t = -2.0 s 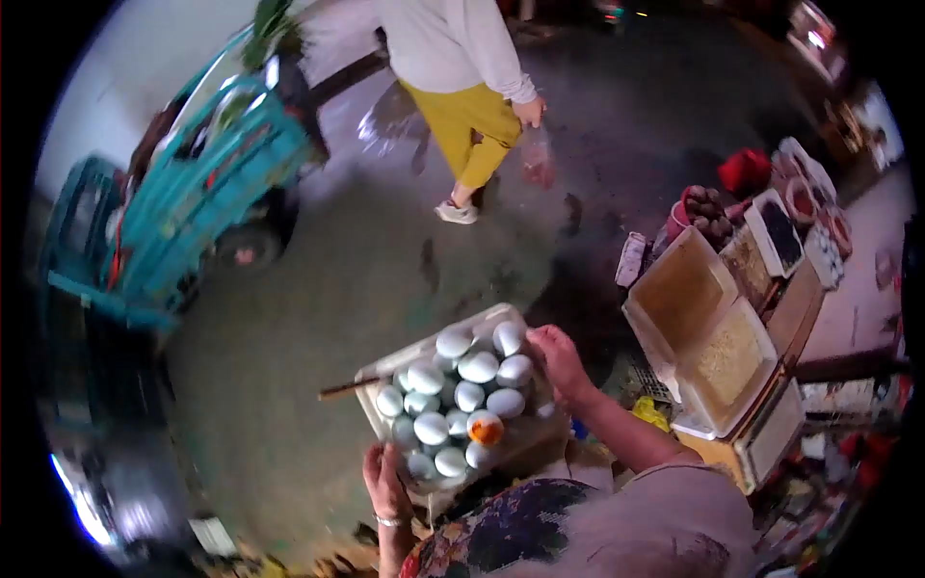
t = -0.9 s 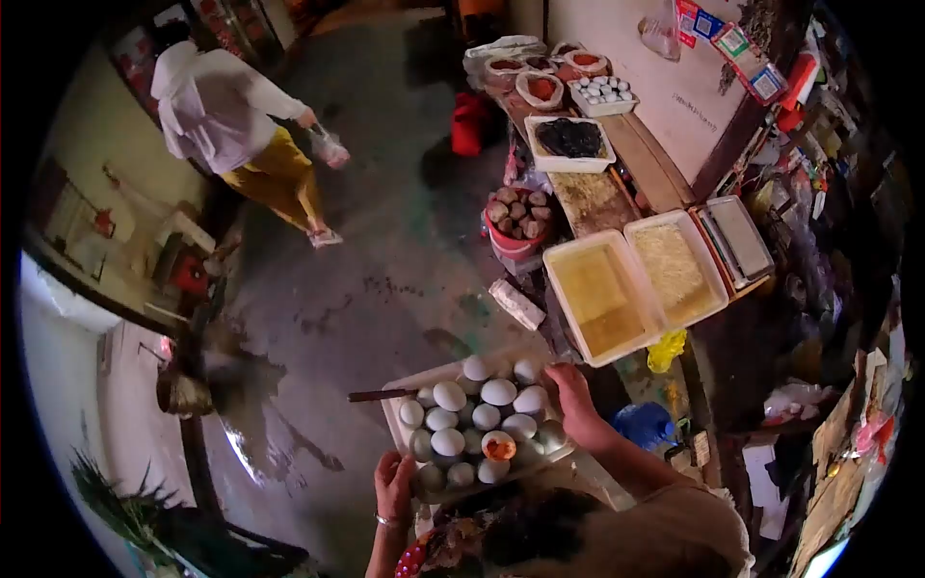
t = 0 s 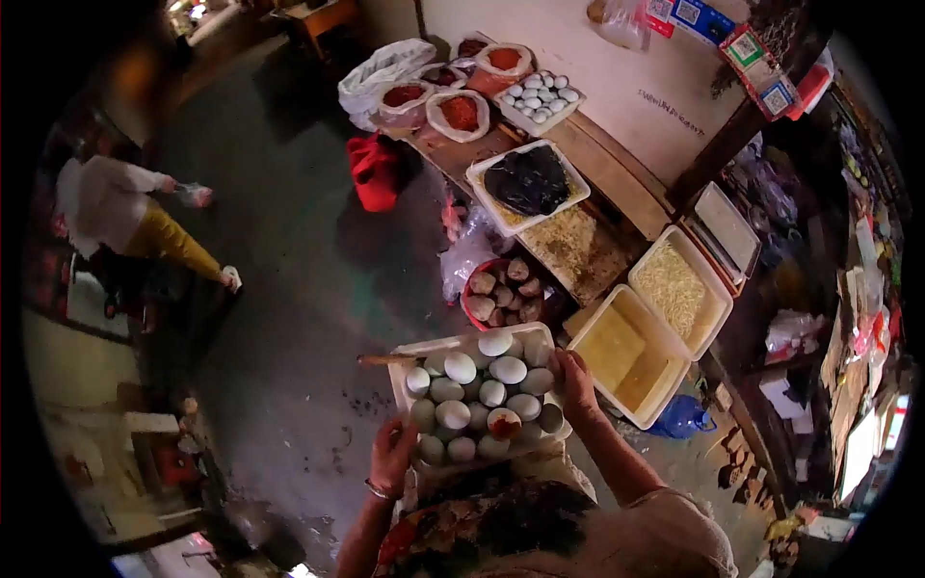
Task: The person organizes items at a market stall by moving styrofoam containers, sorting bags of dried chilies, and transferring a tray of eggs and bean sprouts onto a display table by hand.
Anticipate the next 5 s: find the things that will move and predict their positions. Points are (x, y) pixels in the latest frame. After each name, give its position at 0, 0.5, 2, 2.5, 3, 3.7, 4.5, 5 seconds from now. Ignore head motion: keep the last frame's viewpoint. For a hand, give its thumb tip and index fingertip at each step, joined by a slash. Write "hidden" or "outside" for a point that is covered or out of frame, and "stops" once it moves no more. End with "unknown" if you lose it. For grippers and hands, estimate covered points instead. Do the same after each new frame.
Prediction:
white tray of pale blue eggs: (478, 396) (458, 289) (491, 201) (502, 195) (504, 195) (504, 207) (585, 149) (589, 140)
opened egg with orange yolk: (503, 425) (467, 291) (490, 193) (510, 185) (508, 183) (507, 197) (601, 133) (604, 125)
left hand: (413, 427)/(412, 431) (394, 278)/(392, 283) (442, 176)/(443, 175) (453, 181)/(458, 180) (451, 176)/(457, 177) (503, 156)/(500, 163) (558, 110)/(559, 116) (556, 103)/(559, 104)
right hand: (562, 354)/(555, 356) (537, 260)/(530, 265) (551, 195)/(546, 203) (562, 182)/(563, 188) (470, 197)/(489, 207) (468, 210)/(485, 214) (591, 160)/(595, 157) (598, 156)/(601, 155)

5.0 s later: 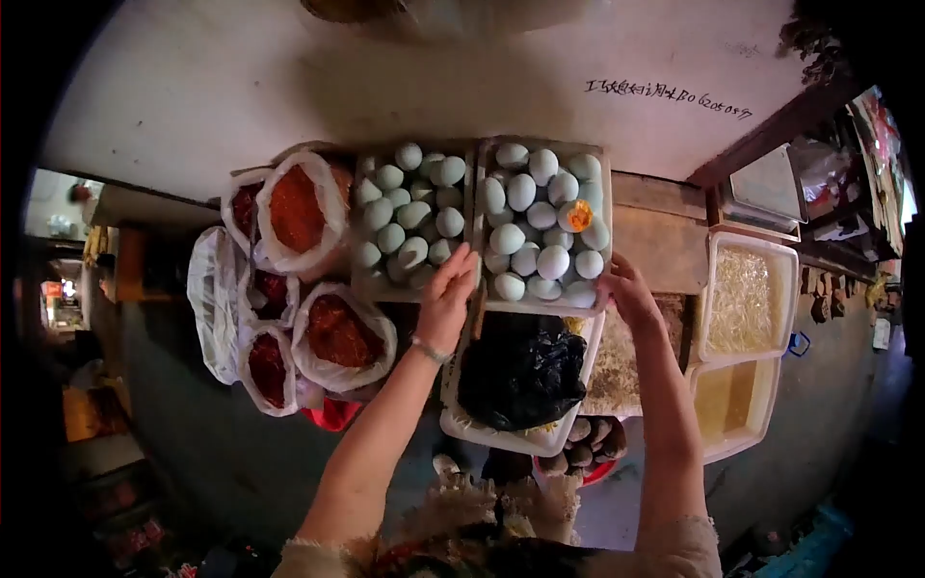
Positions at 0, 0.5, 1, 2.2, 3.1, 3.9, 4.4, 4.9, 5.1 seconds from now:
black plastic bag: (522, 368) (522, 368) (522, 368) (502, 377) (530, 358) (530, 358) (509, 331) (510, 348) (521, 358)
opened egg with orange yolk: (575, 217) (571, 217) (561, 214) (536, 238) stops
left hand: (470, 273)/(466, 249) (424, 446)/(425, 426) (397, 502)/(400, 490) (393, 510)/(395, 497) (368, 529)/(371, 518) (397, 517)/(401, 506) (414, 510)/(420, 498) stops
right hand: (602, 280)/(594, 257) (600, 261)/(624, 221) (557, 231)/(567, 203) (515, 365)/(524, 335) (497, 464)/(504, 454) (543, 456)/(550, 452) (491, 408)/(496, 383) (531, 418)/(542, 393) (563, 418)/(593, 394)

